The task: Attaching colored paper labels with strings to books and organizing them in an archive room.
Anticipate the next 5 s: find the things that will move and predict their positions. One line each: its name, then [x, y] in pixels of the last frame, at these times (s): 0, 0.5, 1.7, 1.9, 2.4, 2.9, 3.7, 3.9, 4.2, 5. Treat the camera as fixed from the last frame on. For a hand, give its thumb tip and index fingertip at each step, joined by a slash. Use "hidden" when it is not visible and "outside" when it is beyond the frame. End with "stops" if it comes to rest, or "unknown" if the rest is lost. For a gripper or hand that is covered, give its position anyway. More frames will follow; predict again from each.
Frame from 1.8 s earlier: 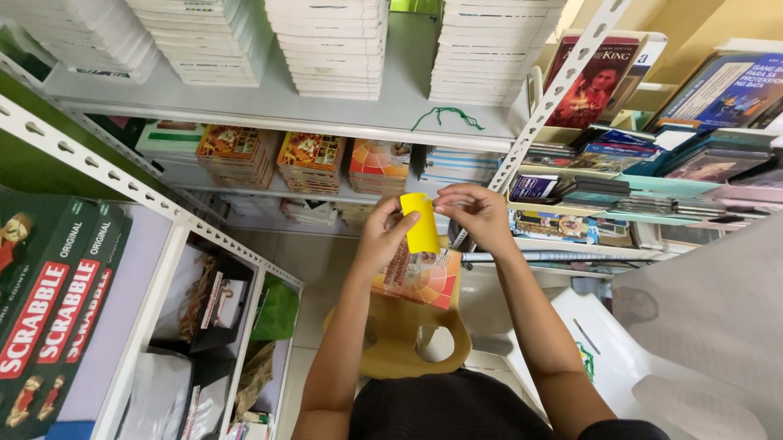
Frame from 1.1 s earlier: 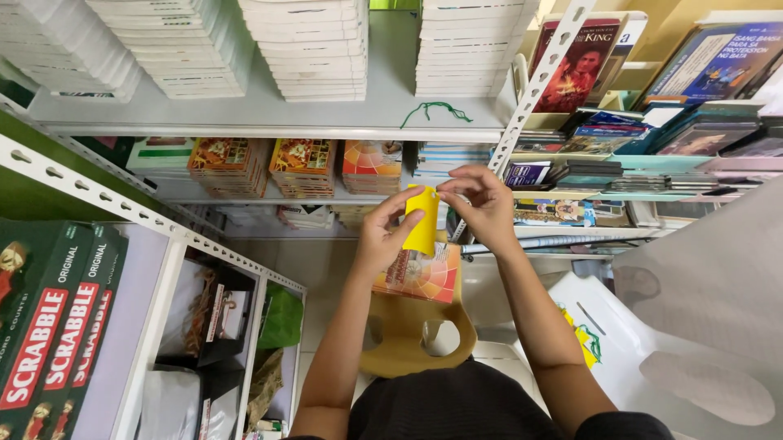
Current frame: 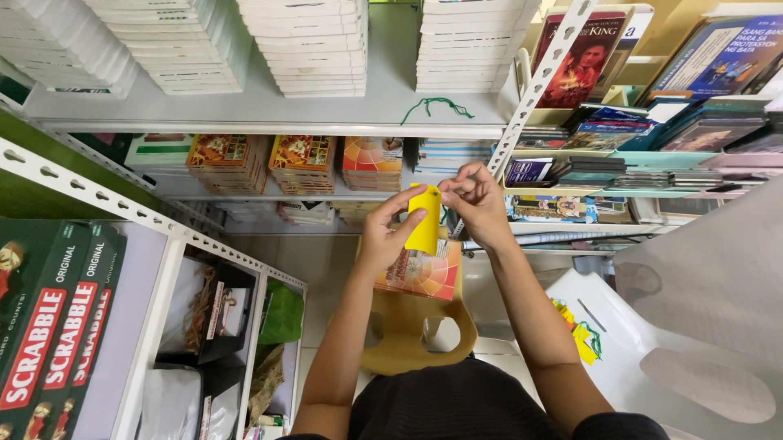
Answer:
yellow paper label: [423, 219] [416, 217] [404, 204] [394, 210] [383, 207] [409, 203] [405, 212] [403, 209] [403, 217] [405, 222]
green string: [442, 210] [437, 217] [414, 194] [412, 199] [407, 204] [415, 190] [415, 185] [416, 194] [412, 195] [417, 203]
left hand: [425, 214]/[425, 187] [421, 208]/[423, 189] [388, 186]/[387, 185] [381, 186]/[383, 185] [374, 184]/[373, 185] [377, 189]/[380, 189] [383, 190]/[387, 191] [383, 193]/[386, 192] [376, 188]/[379, 187] [387, 191]/[391, 191]
right hand: [444, 196]/[459, 179] [440, 197]/[449, 183] [435, 203]/[432, 195] [427, 207]/[424, 200] [424, 210]/[426, 212] [441, 192]/[433, 190] [448, 193]/[431, 180] [448, 197]/[430, 187] [441, 192]/[427, 188] [436, 190]/[426, 193]

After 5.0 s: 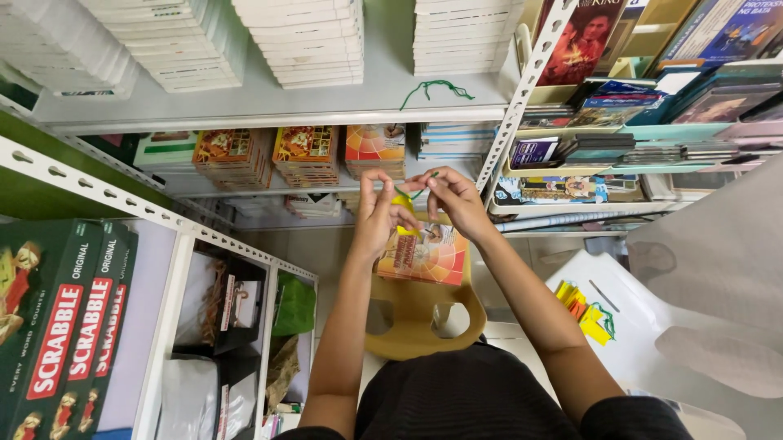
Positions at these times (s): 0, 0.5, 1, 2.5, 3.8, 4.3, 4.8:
green string: [415, 193] [405, 194] [399, 201] [426, 198] [522, 293] [545, 332] [490, 300]
left hand: [384, 182]/[389, 182] [386, 185]/[386, 185] [379, 184]/[380, 181] [408, 192]/[411, 179] [526, 289]/[527, 274] [542, 327]/[546, 310] [492, 314]/[497, 287]
right hand: [434, 179]/[424, 182] [415, 176]/[409, 183] [411, 186]/[403, 190] [434, 185]/[427, 180] [534, 298]/[535, 291] [553, 334]/[554, 327] [496, 301]/[493, 294]

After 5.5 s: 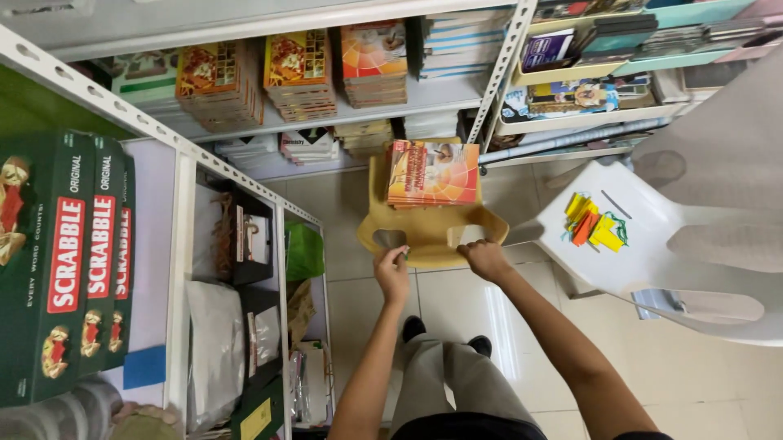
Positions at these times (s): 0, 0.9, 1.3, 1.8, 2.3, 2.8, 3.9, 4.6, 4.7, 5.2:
yellow paper label: hidden hidden hidden [399, 166] [399, 166] [399, 166] [399, 166] [406, 174] [405, 175] [418, 167]
green string: [401, 259] [371, 232] [357, 220] [432, 204] [465, 175] hidden hidden hidden hidden hidden
yellow plastic chair: [431, 227] [356, 251] [344, 249] [420, 194] stops
stack of orange textbooks: [433, 174] [386, 205] [389, 202] [414, 201] stops
left hand: [400, 253]/[403, 246] [305, 241]/[305, 235] [358, 217]/[358, 211] [431, 193]/[429, 187] [462, 174]/[459, 174] [447, 165]/[444, 161] [453, 183]/[449, 181] [459, 184]/[455, 182] stops
right hand: [470, 254]/[460, 250] [351, 305]/[346, 294] [352, 273]/[352, 263] [440, 213]/[433, 211] [478, 184]/[472, 184] [449, 171]/[443, 171] [412, 188]/[407, 181] [403, 190]/[398, 182] [403, 191]/[399, 182] [416, 183]/[417, 178]

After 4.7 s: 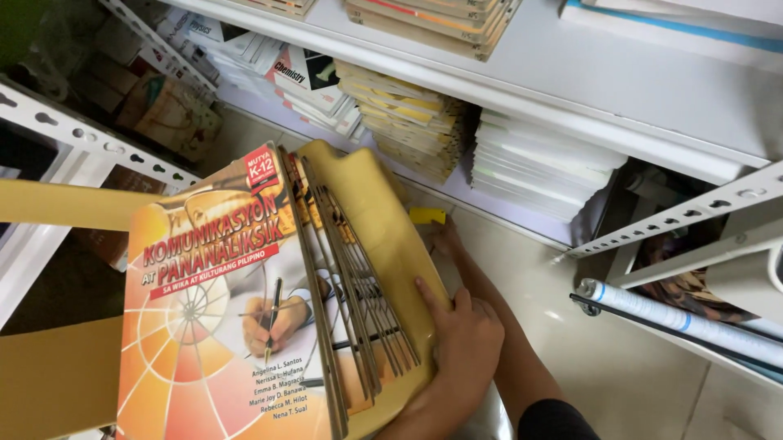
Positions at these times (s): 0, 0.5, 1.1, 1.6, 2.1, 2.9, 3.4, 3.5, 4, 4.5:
yellow paper label: [427, 215] [450, 217] [543, 353] hidden hidden hidden hidden hidden hidden hidden
left hand: [474, 327]/[471, 315] [477, 330]/[475, 323] [459, 342]/[453, 347] [456, 313]/[446, 312] [463, 300]/[463, 290] outside outside outside outside outside
right hand: [427, 234]/[432, 217] [448, 238]/[459, 230] [530, 308]/[533, 321] outside outside outside outside outside outside outside

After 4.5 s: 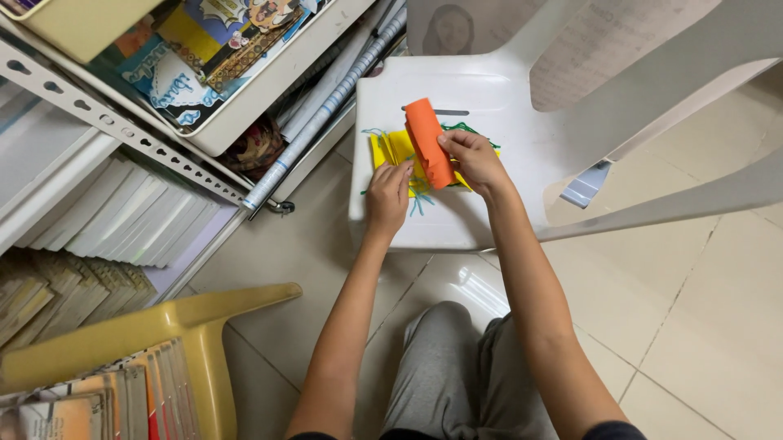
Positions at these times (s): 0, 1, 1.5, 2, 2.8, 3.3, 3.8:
bunch of orange paper labels: [429, 143] [344, 172] [207, 310] outside hidden hidden hidden
left hand: [408, 172]/[410, 165] [315, 210]/[319, 198] [223, 312]/[181, 309] outside unknown
right hand: [442, 136]/[434, 140] [360, 149]/[360, 168] [209, 270]/[198, 257] [66, 413]/[55, 416] unknown

